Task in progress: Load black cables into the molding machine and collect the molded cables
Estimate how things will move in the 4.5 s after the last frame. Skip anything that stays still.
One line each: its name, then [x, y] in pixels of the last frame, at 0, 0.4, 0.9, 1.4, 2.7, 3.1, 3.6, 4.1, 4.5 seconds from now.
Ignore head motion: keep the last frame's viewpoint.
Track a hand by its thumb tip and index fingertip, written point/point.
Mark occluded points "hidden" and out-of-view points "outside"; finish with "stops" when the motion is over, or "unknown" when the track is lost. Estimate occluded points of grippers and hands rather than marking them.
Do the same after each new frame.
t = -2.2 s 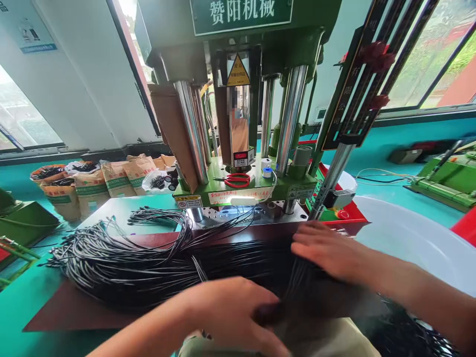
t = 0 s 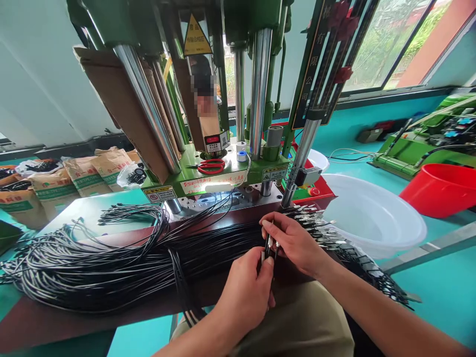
bunch of black cables with metal plugs: [266, 278] [266, 278] [261, 281] [259, 284] [261, 292] [262, 287] [261, 284] [264, 275] [267, 284]
left hand: [275, 258]/[278, 265] [267, 248]/[267, 253] [268, 243]/[260, 245] [274, 260]/[260, 256] [280, 279]/[276, 265] [270, 264]/[268, 254] [273, 265]/[269, 254] [281, 274]/[277, 263] [280, 267]/[279, 266]
right hand: [263, 221]/[262, 226] [267, 219]/[262, 221] [259, 216]/[256, 217] [255, 220]/[246, 216] [261, 225]/[252, 217] [263, 244]/[265, 233] [270, 231]/[276, 225] [274, 217]/[278, 216] [266, 217]/[269, 220]

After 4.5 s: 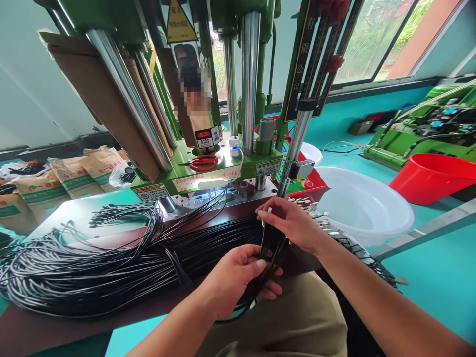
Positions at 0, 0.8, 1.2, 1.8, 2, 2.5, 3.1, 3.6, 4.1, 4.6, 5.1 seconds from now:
bunch of black cables with metal plugs: [262, 280] [241, 280] [240, 292] [247, 296] [249, 294] [250, 286] [251, 287] [248, 291] [252, 297] stops
metal connector holder bar: hidden [205, 208] [210, 210] [279, 230] [272, 232] [261, 228] [258, 226] [266, 227] [258, 236] stops
left hand: [273, 261]/[273, 261] [247, 252]/[247, 248] [250, 267]/[243, 260] [268, 265]/[256, 262] [269, 259]/[261, 258] [272, 250]/[264, 263] [274, 250]/[265, 266] [264, 248]/[261, 259] [275, 253]/[265, 263] stops
right hand: [259, 213]/[262, 216] [233, 202]/[227, 202] [228, 212]/[228, 208] [289, 248]/[278, 230] [280, 236]/[266, 227] [272, 232]/[257, 226] [271, 235]/[256, 228] [278, 236]/[265, 229] [274, 241]/[259, 236] [271, 244]/[258, 238] [270, 245]/[256, 239]

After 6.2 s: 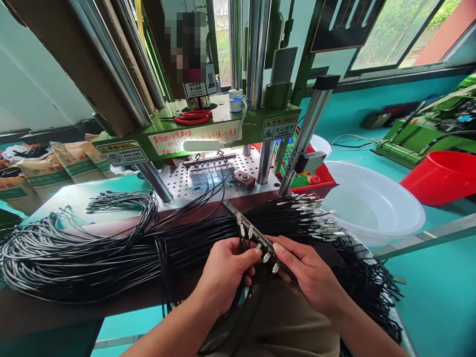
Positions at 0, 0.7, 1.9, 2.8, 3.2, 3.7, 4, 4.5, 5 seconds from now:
bunch of black cables with metal plugs: [242, 297] [237, 297] [235, 300] [232, 297] [233, 296] [233, 296] [232, 297] [228, 297] [227, 296]
left hand: [266, 250]/[261, 252] [252, 235]/[247, 238] [246, 231]/[241, 239] [246, 236]/[240, 241] [245, 236]/[239, 241] [245, 237]/[239, 243] [241, 231]/[238, 238] [232, 229]/[234, 243] [234, 231]/[232, 246]

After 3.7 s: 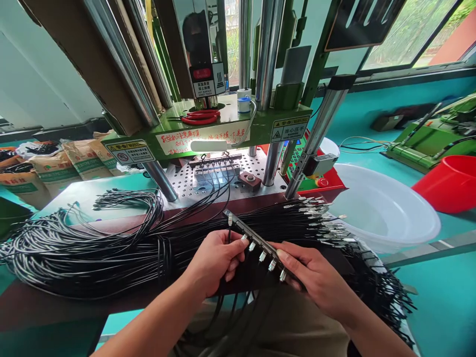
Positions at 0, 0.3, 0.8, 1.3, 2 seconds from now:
bunch of black cables with metal plugs: [238, 300] [238, 300] [235, 301] [235, 301] [237, 286]
metal connector holder bar: [260, 243] [261, 242] [265, 242] [263, 244] [267, 228]
left hand: [251, 239]/[244, 245] [247, 234]/[244, 240] [238, 231]/[239, 245] [240, 233]/[238, 249] [223, 214]/[214, 205]
right hand: [277, 251]/[259, 244] [279, 250]/[263, 243] [281, 248]/[266, 241] [279, 250]/[262, 243] [282, 246]/[269, 238]

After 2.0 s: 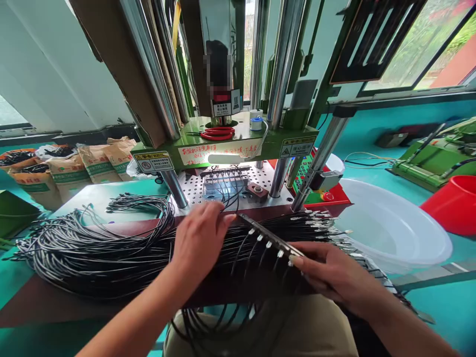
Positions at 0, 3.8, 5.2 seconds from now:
bunch of black cables with metal plugs: [242, 297] [243, 256] [243, 256]
metal connector holder bar: [274, 239] [230, 199] [230, 199]
bunch of black cables with molded plugs: [227, 201] hidden [157, 208]
metal connector holder bar: [225, 172] hidden [214, 205]

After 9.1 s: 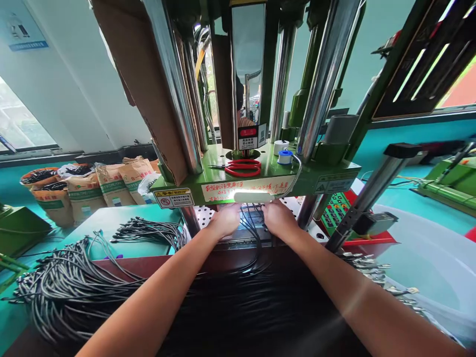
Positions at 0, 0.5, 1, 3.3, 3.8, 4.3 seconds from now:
left hand: [237, 214]/[246, 204] [252, 217]/[256, 209] [243, 215]/[245, 206] unknown

